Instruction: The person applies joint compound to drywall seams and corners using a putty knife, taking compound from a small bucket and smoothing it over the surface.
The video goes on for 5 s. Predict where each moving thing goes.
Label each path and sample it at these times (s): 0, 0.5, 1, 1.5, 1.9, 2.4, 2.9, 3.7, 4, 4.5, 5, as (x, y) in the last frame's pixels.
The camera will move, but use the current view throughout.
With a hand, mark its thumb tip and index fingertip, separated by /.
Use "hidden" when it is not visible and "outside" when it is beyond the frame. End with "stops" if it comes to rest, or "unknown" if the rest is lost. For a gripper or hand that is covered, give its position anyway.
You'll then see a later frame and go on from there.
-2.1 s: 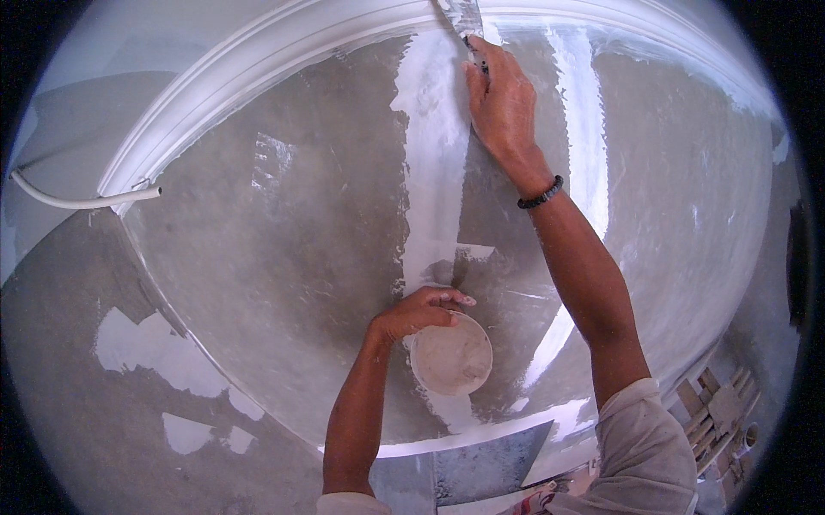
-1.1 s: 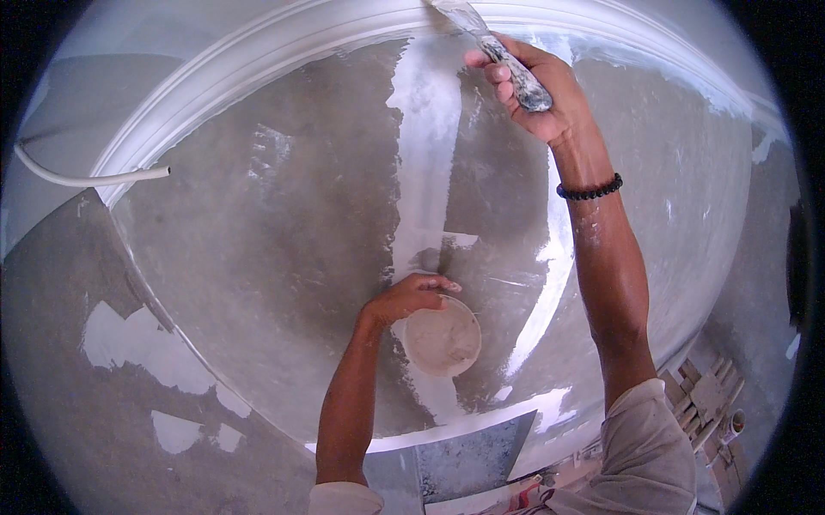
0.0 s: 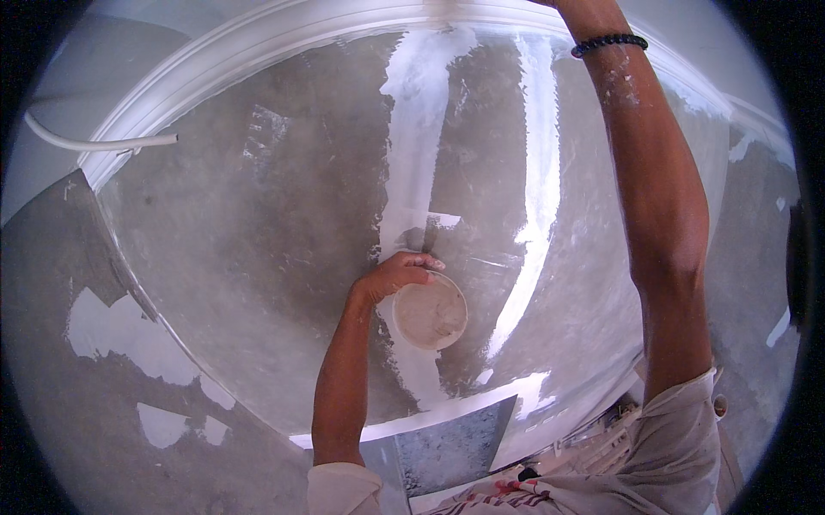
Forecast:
metal putty knife: (520, 14) (520, 17) (522, 35) (523, 51) (436, 42) (363, 11) (363, 26) (365, 24) (392, 39) (434, 46) (449, 34)
left hand: (431, 281)/(442, 271) (429, 282)/(440, 272) (432, 281)/(441, 271) (430, 282)/(440, 272) (425, 284)/(436, 273) (437, 280)/(427, 258) (439, 279)/(426, 256) (443, 282)/(428, 249) (431, 282)/(426, 265) (428, 285)/(436, 274) (428, 285)/(439, 272)
right hand: outside (520, 7)/(513, 13) outside (532, 39)/(516, 33) (428, 36)/(441, 27) outside (342, 25)/(369, 15) (347, 19)/(373, 11) (371, 34)/(397, 26) (421, 84)/(432, 64) (444, 65)/(450, 48)

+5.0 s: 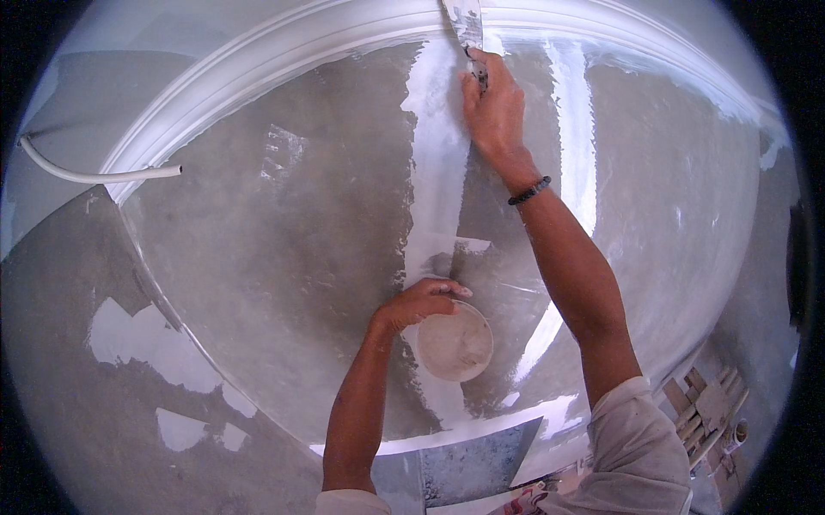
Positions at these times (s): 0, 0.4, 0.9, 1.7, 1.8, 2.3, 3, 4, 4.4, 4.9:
metal putty knife: (472, 42) (498, 56) (486, 38) (478, 39) (483, 40) (532, 31) (512, 40) (503, 44) (506, 38) (548, 57)
right hand: (469, 77)/(474, 57) (507, 77)/(503, 54) (484, 71)/(489, 49) (480, 68)/(483, 47) (484, 68)/(485, 49) (537, 43)/(533, 32) (511, 54)/(510, 39) (509, 63)/(508, 46) (511, 46)/(511, 31) (541, 50)/(542, 48)

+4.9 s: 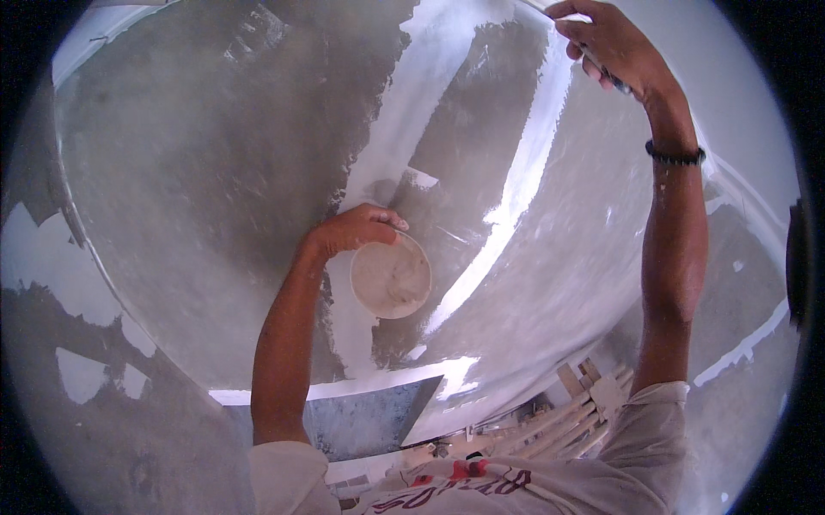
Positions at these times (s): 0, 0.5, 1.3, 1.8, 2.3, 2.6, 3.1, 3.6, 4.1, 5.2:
metal putty knife: (571, 39) (539, 190) (465, 376) (438, 363) (446, 363) (440, 373) (467, 289) (494, 37) outside (500, 9)
small white compound bucket: (391, 276) (392, 284) (362, 319) (362, 321) (364, 341) (372, 339) (356, 306) (299, 231) (294, 230) (293, 235)
left hand: (394, 240)/(403, 230) (390, 248)/(389, 243) (357, 271)/(361, 273) (354, 285)/(348, 274) (372, 309)/(356, 283) (384, 305)/(365, 281) (354, 273)/(353, 253) (316, 194)/(333, 190) (310, 192)/(334, 191) (306, 194)/(332, 192)
right hand: (571, 31)/(566, 30) (557, 214)/(539, 177) (484, 390)/(464, 380) (459, 368)/(448, 367) (466, 369)/(455, 357) (457, 380)/(447, 367) (493, 302)/(471, 290) (508, 47)/(498, 32) outside (486, 31)/(503, 15)

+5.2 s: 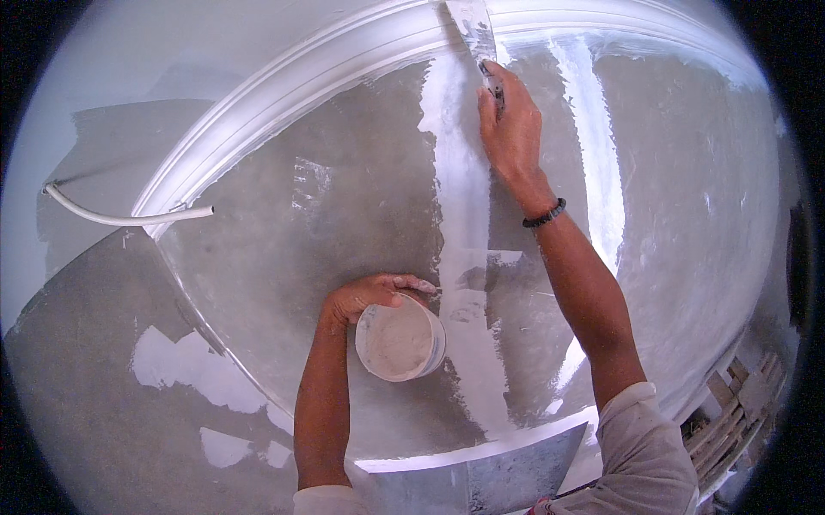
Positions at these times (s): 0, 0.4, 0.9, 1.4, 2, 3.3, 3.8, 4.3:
metal putty knife: (485, 62) (478, 55) (488, 52) (508, 40) (484, 54) (516, 57) (504, 56) (500, 54)
right hand: (487, 91)/(491, 66) (482, 86)/(484, 62) (500, 84)/(496, 61) (520, 68)/(512, 47) (493, 87)/(492, 60) (525, 74)/(520, 55) (512, 82)/(509, 60) (511, 81)/(505, 57)

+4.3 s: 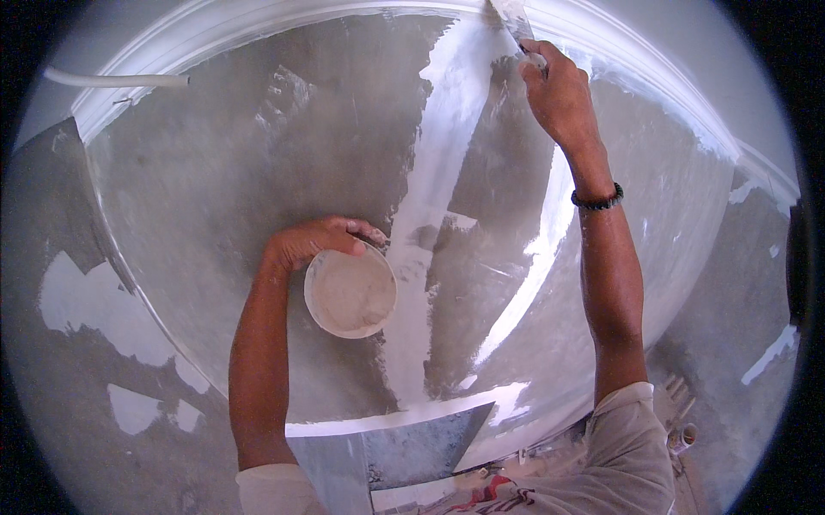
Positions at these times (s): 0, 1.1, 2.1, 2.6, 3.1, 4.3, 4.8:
metal putty knife: (526, 41) (527, 46) (534, 63) (534, 51) (541, 46) (507, 101) (417, 318)
small white compound bucket: (351, 290) (355, 290) (358, 288) (355, 291) (349, 289) (370, 277) (338, 340)
left hand: (363, 253)/(382, 243) (367, 252)/(383, 241) (365, 251)/(383, 239) (365, 255)/(383, 242) (363, 254)/(380, 242) (379, 242)/(391, 236) (317, 305)/(325, 305)
right hand: (527, 66)/(527, 46) (526, 68)/(527, 52) (539, 75)/(533, 61) (539, 67)/(534, 56) (541, 64)/(539, 45) (529, 104)/(506, 84) (442, 326)/(429, 310)

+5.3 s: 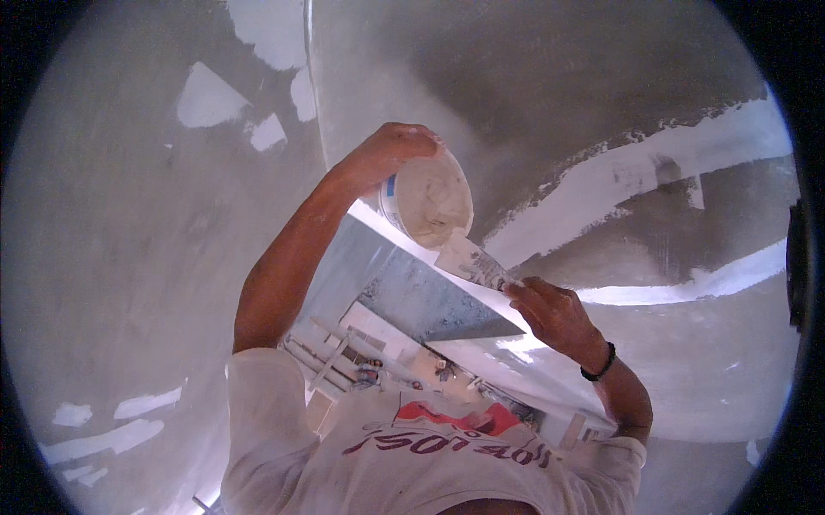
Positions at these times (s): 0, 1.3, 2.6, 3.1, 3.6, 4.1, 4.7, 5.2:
metal putty knife: (509, 285) (484, 295) (438, 349) (440, 345) (441, 365) (460, 362) (464, 376) (490, 360)
small white compound bucket: (427, 196) (379, 247) (359, 304) (366, 300) (381, 310) (398, 314) (406, 320) (407, 304)
left hand: (434, 151)/(441, 148) (387, 218)/(383, 193) (358, 273)/(362, 260) (363, 268)/(364, 259) (383, 277)/(387, 271) (403, 283)/(404, 273) (409, 284)/(412, 277) (419, 275)/(414, 248)
right hand: (517, 307)/(509, 287) (494, 313)/(488, 299) (448, 351)/(443, 348) (451, 356)/(446, 341) (455, 384)/(449, 368) (474, 372)/(467, 365) (476, 389)/(473, 385) (501, 373)/(504, 357)

